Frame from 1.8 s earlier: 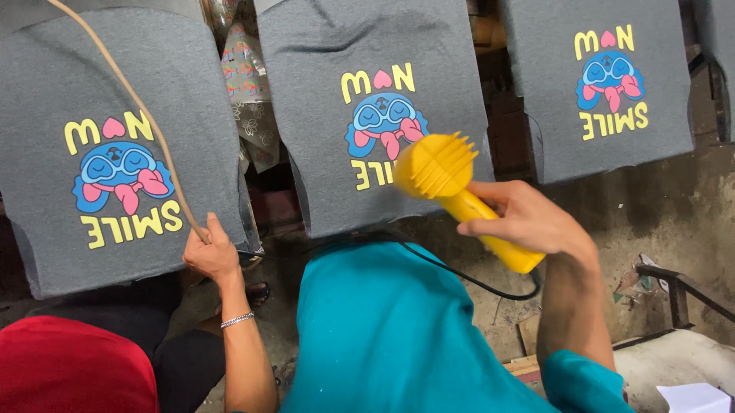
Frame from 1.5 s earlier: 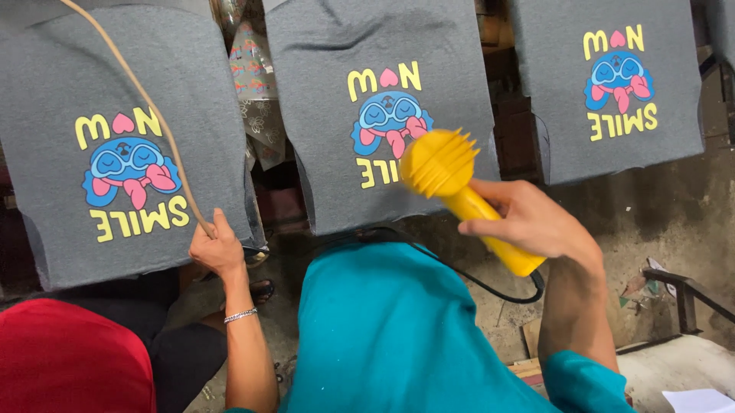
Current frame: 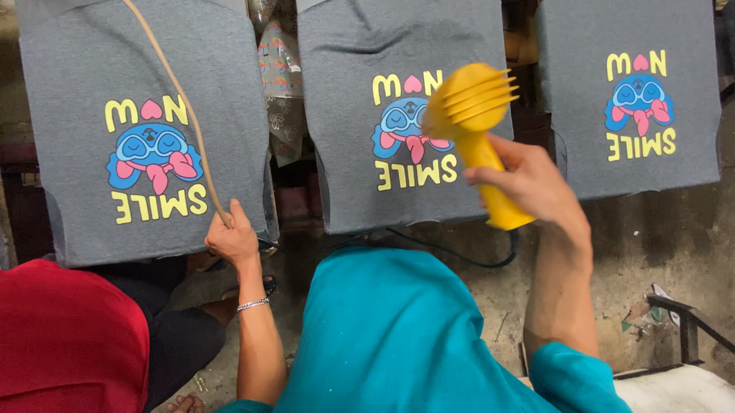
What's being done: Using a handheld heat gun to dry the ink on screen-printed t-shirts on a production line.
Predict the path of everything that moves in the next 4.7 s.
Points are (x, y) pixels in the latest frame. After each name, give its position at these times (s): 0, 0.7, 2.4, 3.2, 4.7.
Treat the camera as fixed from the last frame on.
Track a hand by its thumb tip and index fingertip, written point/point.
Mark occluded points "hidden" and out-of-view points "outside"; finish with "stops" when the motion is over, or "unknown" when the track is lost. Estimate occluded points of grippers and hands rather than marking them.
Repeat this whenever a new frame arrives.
yellow heat gun: (473, 132) (644, 107) hidden outside outside
beige extension cord: (186, 106) (186, 105) (117, 89) outside outside
left hand: (232, 200)/(237, 231) (232, 205)/(239, 231) (157, 238)/(153, 270) outside outside
right hand: (463, 178)/(464, 152) (609, 145)/(607, 135) unknown

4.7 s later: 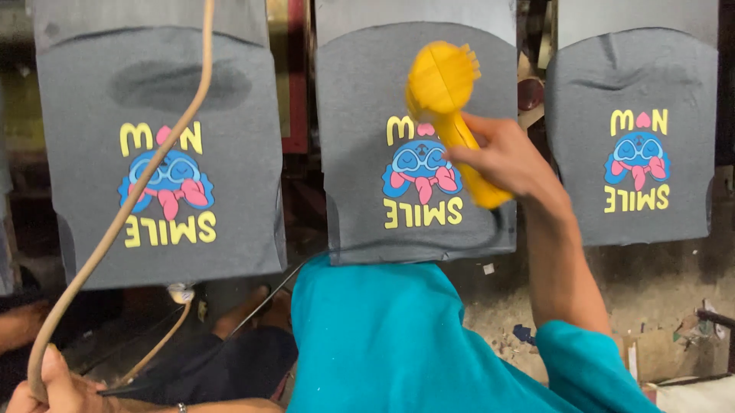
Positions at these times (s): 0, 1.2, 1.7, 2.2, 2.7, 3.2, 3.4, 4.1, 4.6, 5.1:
yellow heat gun: (448, 112) (472, 120) (497, 144) (500, 121) (449, 158) (436, 161) (482, 159) (458, 187) (451, 222) (439, 201)
beige extension cord: (132, 197) hidden (133, 146) (137, 148) (111, 149) (95, 153) (95, 162) (104, 171) (117, 178) (113, 179)
right hand: (447, 154)/(456, 155) (461, 164)/(465, 151) (483, 176)/(489, 179) (491, 155)/(492, 153) (442, 195)/(443, 189) (429, 203)/(434, 176) (463, 201)/(470, 174) (449, 232)/(448, 216) (448, 258)/(443, 237) (433, 240)/(438, 229)

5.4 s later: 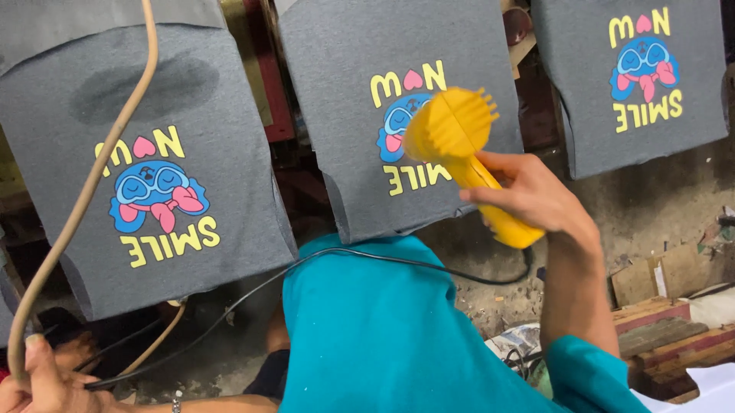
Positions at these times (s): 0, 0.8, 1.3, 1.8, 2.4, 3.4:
yellow heat gun: (462, 155) (470, 148) (506, 160) (507, 133) (460, 107) (472, 197)
beige extension cord: (87, 193) (86, 181) (87, 174) (95, 162) (87, 164) (108, 230)
left hand: (31, 339)/(57, 376) (24, 324)/(48, 371) (25, 330)/(44, 374) (30, 312)/(52, 357) (23, 316)/(43, 359) (81, 355)/(109, 392)
right hand: (462, 194)/(458, 181) (466, 191)/(463, 171) (497, 194)/(491, 172) (497, 176)/(494, 161) (457, 146)/(453, 133) (481, 235)/(467, 212)

